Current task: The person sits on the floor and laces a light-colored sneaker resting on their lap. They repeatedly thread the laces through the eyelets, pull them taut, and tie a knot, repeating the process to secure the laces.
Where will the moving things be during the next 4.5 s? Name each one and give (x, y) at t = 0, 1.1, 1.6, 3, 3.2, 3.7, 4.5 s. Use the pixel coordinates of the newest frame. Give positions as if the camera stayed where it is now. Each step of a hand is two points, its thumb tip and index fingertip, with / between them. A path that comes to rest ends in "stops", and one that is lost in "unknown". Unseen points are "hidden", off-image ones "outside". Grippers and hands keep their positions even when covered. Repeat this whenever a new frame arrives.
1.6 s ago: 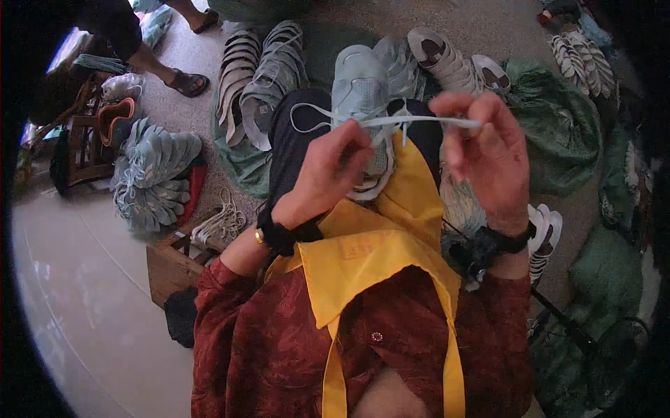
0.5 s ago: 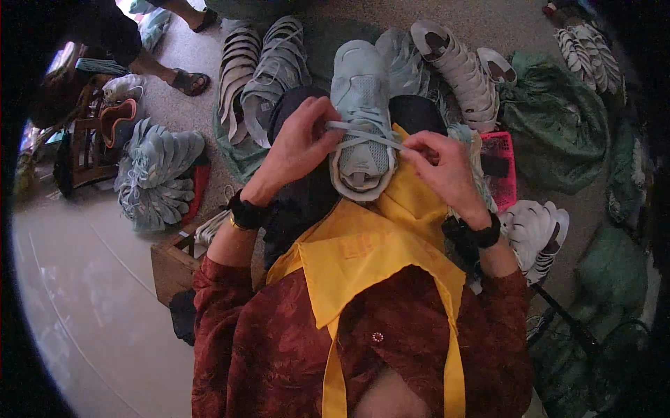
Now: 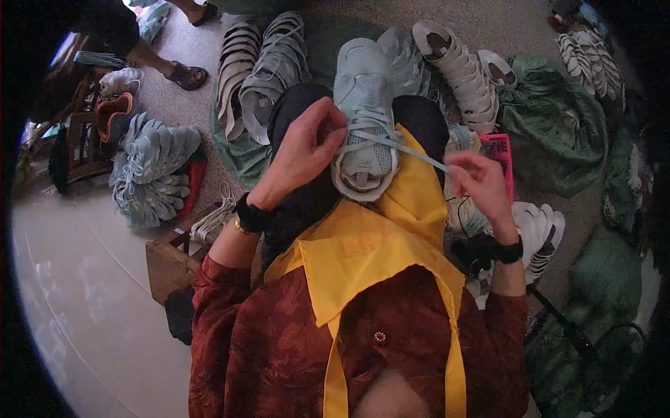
pale blue shoelace: (368, 133) (365, 131) (365, 135) (393, 144) (393, 142) (374, 127) (368, 126)
left hand: (343, 134)/(339, 127) (306, 162)/(291, 155) (282, 173)/(271, 168) (313, 167)/(302, 173) (337, 162)/(329, 167) (360, 166)/(350, 167) (349, 147)/(346, 138)
right hand: (450, 168)/(450, 168) (395, 132)/(395, 119) (401, 155)/(403, 150) (448, 150)/(457, 164) (485, 141)/(479, 163) (391, 157)/(392, 148) (384, 143)/(389, 140)

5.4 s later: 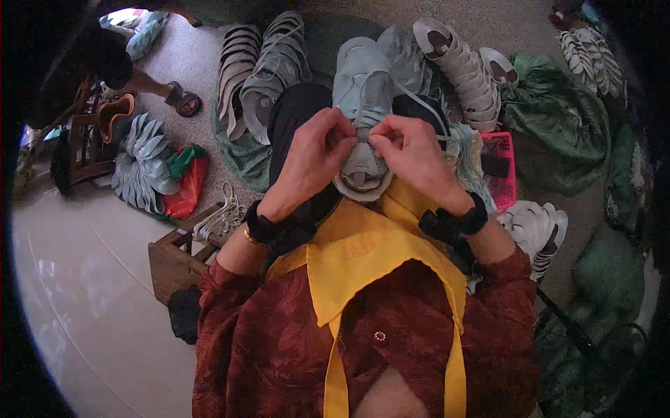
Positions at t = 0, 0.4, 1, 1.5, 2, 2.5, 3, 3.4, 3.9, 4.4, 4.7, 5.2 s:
pale blue shoelace: (366, 123) (361, 129) (362, 131) (344, 134) (363, 125) (399, 142) (367, 130) (367, 131) (343, 132) (358, 122) stops
left hand: (351, 141)/(348, 133) (297, 132)/(293, 129) (294, 134)/(285, 136) (222, 166)/(215, 162) (328, 144)/(321, 140) (392, 155)/(396, 132) (318, 118)/(309, 115) (299, 108)/(289, 115) (290, 117)/(287, 109) (346, 145)/(341, 142) (346, 142)/(342, 138) (347, 137)/(342, 133)
right hand: (374, 138)/(374, 136) (378, 143)/(379, 136) (396, 141)/(397, 133) (374, 116)/(362, 104) (398, 140)/(401, 133) (427, 156)/(423, 144) (490, 176)/(485, 167) (495, 179)/(495, 167) (378, 155)/(375, 143) (382, 166)/(379, 153) (373, 182)/(368, 174) (379, 181)/(375, 174)

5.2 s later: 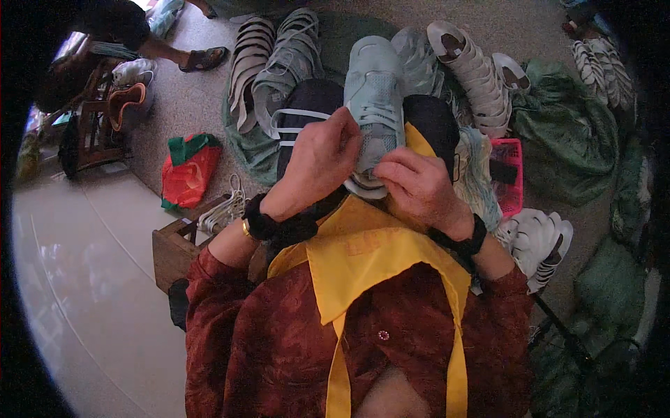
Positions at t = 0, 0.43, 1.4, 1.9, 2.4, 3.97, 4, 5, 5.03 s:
pale blue shoelace: (368, 119) (376, 120) (378, 122) (378, 127) (381, 127) (371, 125) stops
left hand: (356, 134)/(351, 130) (363, 131)/(359, 129) (364, 132)/(358, 128) (338, 117)/(334, 117) (348, 130)/(348, 119) (159, 152)/(155, 155) (160, 151)/(156, 154) (317, 155)/(307, 157) (320, 154)/(311, 155)
right hand: (386, 179)/(381, 172) (395, 143)/(396, 135) (396, 143)/(400, 138) (496, 146)/(492, 144) (551, 178)/(548, 168) (535, 181)/(533, 177) (534, 181)/(532, 178) (430, 141)/(427, 136) (427, 140)/(424, 135)

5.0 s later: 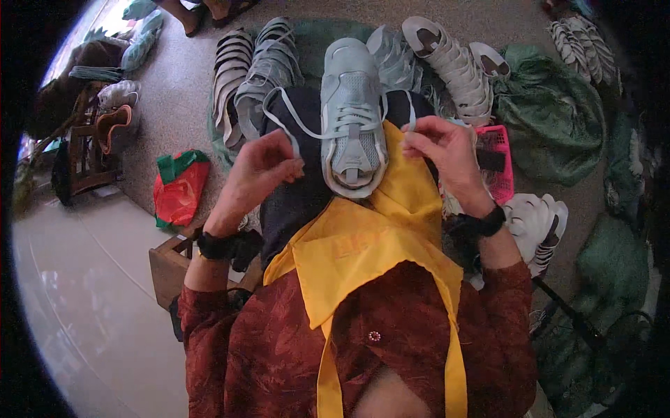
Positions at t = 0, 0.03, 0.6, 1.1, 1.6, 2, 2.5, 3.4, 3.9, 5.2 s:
left hand: (299, 161)/(290, 163) (302, 158)/(293, 161) (314, 147)/(305, 149) (322, 135)/(313, 138) (328, 138)/(318, 138) (332, 138)/(318, 138) (345, 145)/(329, 135) (342, 143)/(332, 128) (336, 140)/(330, 132) (363, 149)/(365, 133)
right hand: (410, 135)/(407, 130) (406, 134)/(403, 130) (388, 140)/(394, 136) (386, 139)/(394, 136) (388, 136)/(399, 134) (387, 149)/(395, 136) (397, 139)/(398, 134) (395, 141)/(390, 134) (381, 146)/(379, 142) (372, 121)/(373, 131)

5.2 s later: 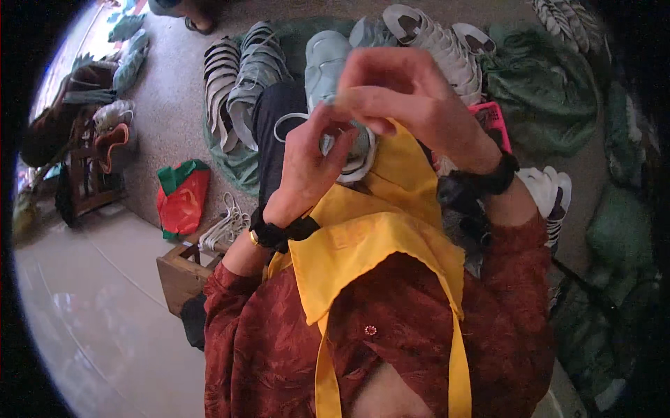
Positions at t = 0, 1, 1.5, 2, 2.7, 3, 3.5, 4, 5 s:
pale blue shoelace: (327, 113) (351, 120) (343, 123) (340, 127) (338, 124) stops
left hand: (350, 133)/(349, 117) (243, 157)/(235, 157) (221, 170)/(216, 168) (282, 145)/(268, 137) (301, 125)/(295, 117) (296, 125)/(293, 124) (303, 117)/(310, 132) (301, 120)/(296, 126) (309, 148)/(273, 131)
right hand: (344, 97)/(348, 107) (440, 96)/(437, 109) (462, 120)/(459, 129) (443, 134)/(443, 128) (381, 114)/(386, 111) (384, 111)/(389, 109) (379, 139)/(385, 136) (376, 120)/(379, 115) (406, 139)/(411, 130)

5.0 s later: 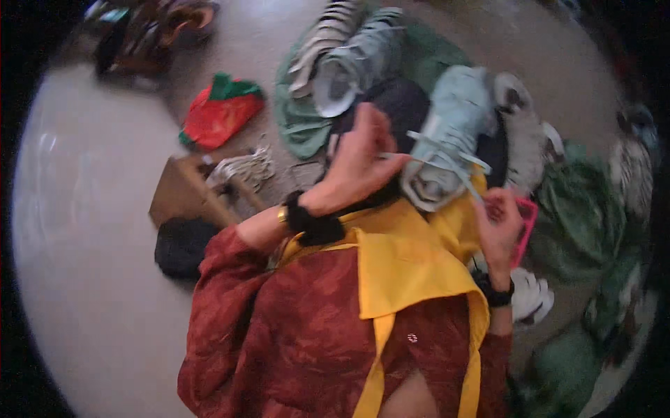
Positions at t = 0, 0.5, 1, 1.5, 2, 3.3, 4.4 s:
pale blue shoelace: (440, 149) (447, 156) (442, 155) (440, 154) (467, 157) (447, 145) (447, 147)
left hand: (404, 156)/(386, 119) (398, 146)/(393, 142) (338, 133)/(338, 128) (288, 121)/(283, 118) (396, 42)/(392, 44) (402, 155)/(397, 152) (416, 152)/(413, 149)
right hand: (476, 201)/(486, 197) (482, 199)/(487, 192) (506, 229)/(506, 220) (506, 237)/(504, 231) (558, 179)/(548, 175) (461, 180)/(467, 177) (474, 192)/(483, 188)

